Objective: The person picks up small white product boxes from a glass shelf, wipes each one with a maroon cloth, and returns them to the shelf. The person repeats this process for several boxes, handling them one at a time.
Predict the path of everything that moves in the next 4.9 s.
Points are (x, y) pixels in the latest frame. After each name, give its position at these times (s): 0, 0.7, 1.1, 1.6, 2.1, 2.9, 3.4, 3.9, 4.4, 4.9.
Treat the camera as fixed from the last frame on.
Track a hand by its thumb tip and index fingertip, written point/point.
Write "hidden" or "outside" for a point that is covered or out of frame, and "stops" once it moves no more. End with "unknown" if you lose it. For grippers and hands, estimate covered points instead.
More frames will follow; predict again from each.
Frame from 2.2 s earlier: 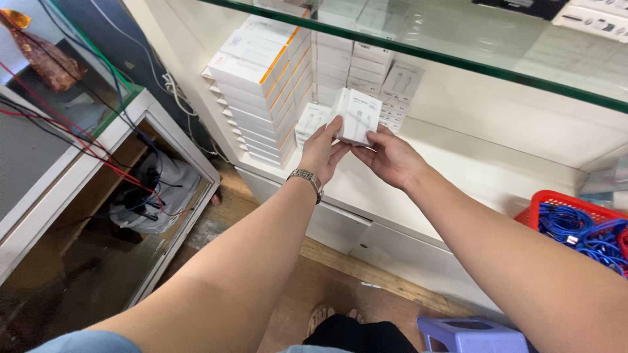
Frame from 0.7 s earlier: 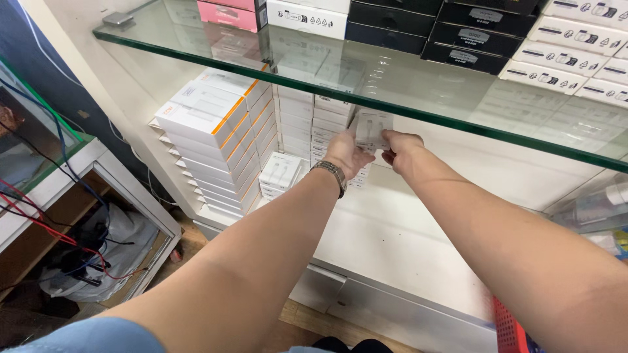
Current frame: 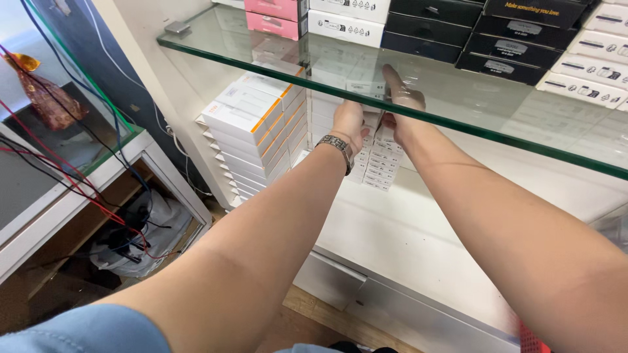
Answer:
bunch of small white cable boxes: (378, 103) (399, 118) (399, 118) (399, 118) (399, 118) (399, 118) (399, 118) (402, 123) (405, 124) (395, 127)
small white cable box: hidden (318, 149) (310, 141) (311, 141) (303, 141) (303, 141) hidden hidden hidden hidden
small white cable box: hidden hidden hidden hidden hidden (403, 111) (320, 138) (311, 138) stops
left hand: (353, 91)/(362, 100) (287, 163)/(303, 161) (304, 146)/(313, 148) (303, 142)/(316, 152) (339, 113)/(343, 119) (317, 143)/(324, 144) (308, 151)/(309, 152) (312, 158)/(304, 164) (391, 130)/(398, 133) (390, 139)/(394, 142)
right hand: (386, 66)/(383, 88) (337, 153)/(331, 156) (321, 146)/(315, 154) (337, 135)/(342, 151) (374, 105)/(377, 108) (390, 94)/(392, 102) (322, 149)/(329, 151) (390, 138)/(399, 139) (412, 131)/(417, 133) (418, 135)/(414, 139)

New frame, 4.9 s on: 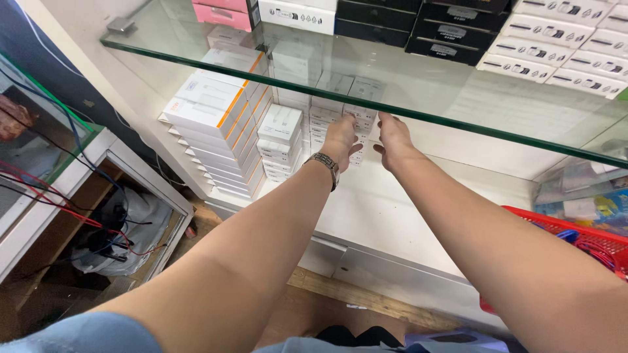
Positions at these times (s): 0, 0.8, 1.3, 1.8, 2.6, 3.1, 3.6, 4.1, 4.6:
left hand: (355, 118)/(360, 121) (364, 181)/(376, 177) (473, 322)/(486, 318) outside unknown
right hand: (381, 112)/(379, 116) (416, 199)/(401, 192) outside/(522, 337) outside unknown

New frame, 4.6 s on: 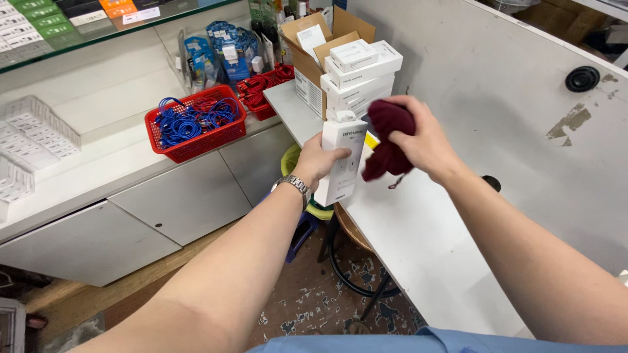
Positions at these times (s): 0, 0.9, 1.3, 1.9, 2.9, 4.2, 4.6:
white Samsung charger box: (341, 162) (323, 162) (308, 157) (287, 154) (303, 138) (348, 170) (348, 182)
maroon cloth: (389, 135) (368, 154) (358, 159) (347, 149) (359, 165) (413, 197) (413, 197)
left hand: (348, 153)/(342, 138) (334, 154)/(327, 125) (324, 156)/(332, 137) (311, 151)/(318, 128) (288, 115)/(284, 114) (335, 175)/(327, 169) (344, 86)/(320, 66)
right hand: (396, 138)/(390, 107) (359, 104)/(365, 97) (335, 122)/(343, 113) (327, 118)/(330, 104) (338, 129)/(340, 118) (370, 177)/(369, 172) (381, 112)/(377, 108)

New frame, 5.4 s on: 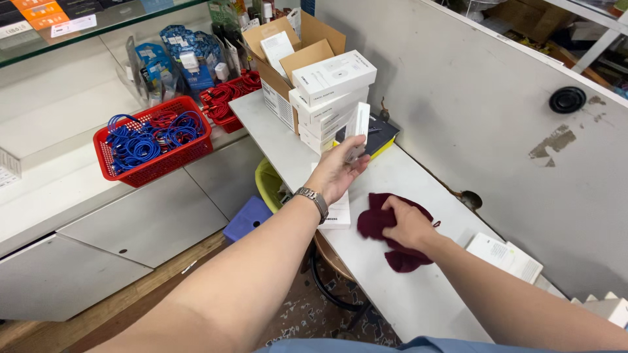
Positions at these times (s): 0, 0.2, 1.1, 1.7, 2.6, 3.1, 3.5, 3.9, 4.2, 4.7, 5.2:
maroon cloth: (394, 228) (414, 203) (353, 202) (354, 189) (354, 189) (346, 194) (346, 201) (327, 204) (371, 197) (408, 210) (407, 245)
small white cable box: (357, 130) (364, 158) (324, 176) (323, 175) (303, 162) (299, 172) (315, 170) (307, 140) (314, 169) (321, 175) (316, 181)
left hand: (364, 141)/(355, 140) (380, 178)/(353, 154) (333, 188)/(331, 172) (330, 185)/(327, 167) (300, 160)/(300, 157) (299, 161)/(301, 160) (307, 157)/(307, 146) (318, 137)/(309, 143) (327, 156)/(327, 149) (320, 153)/(307, 160) (290, 160)/(310, 167)
right hand: (381, 232)/(385, 205) (420, 170)/(419, 167) (344, 152)/(344, 144) (344, 147)/(345, 138) (356, 140)/(350, 142) (336, 149)/(334, 148) (336, 145)/(337, 141) (330, 146)/(313, 149) (360, 147)/(352, 152) (386, 162)/(402, 154) (332, 184)/(324, 189)

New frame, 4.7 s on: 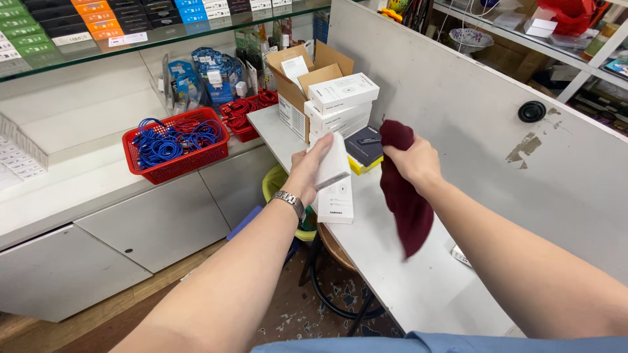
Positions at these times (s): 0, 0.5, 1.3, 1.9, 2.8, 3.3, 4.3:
maroon cloth: (405, 188) (404, 222) hidden hidden hidden hidden hidden
small white cable box: (331, 161) (326, 167) (255, 180) (75, 211) outside outside outside
left hand: (331, 140)/(318, 149) (305, 148)/(320, 157) (240, 186)/(245, 187) (70, 228)/(75, 223) outside outside outside
right hand: (386, 152)/(400, 148) (340, 168)/(333, 174) (277, 183)/(270, 175) (113, 207)/(108, 204) outside outside outside

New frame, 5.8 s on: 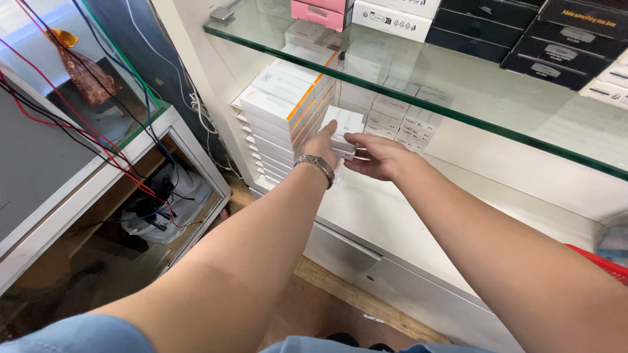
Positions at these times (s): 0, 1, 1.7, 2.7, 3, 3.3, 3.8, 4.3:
left hand: (333, 119)/(321, 130) (331, 130)/(338, 131) (390, 191)/(397, 191) outside outside unknown
right hand: (349, 133)/(349, 139) (365, 127)/(360, 137) (437, 185)/(423, 181) outside unknown

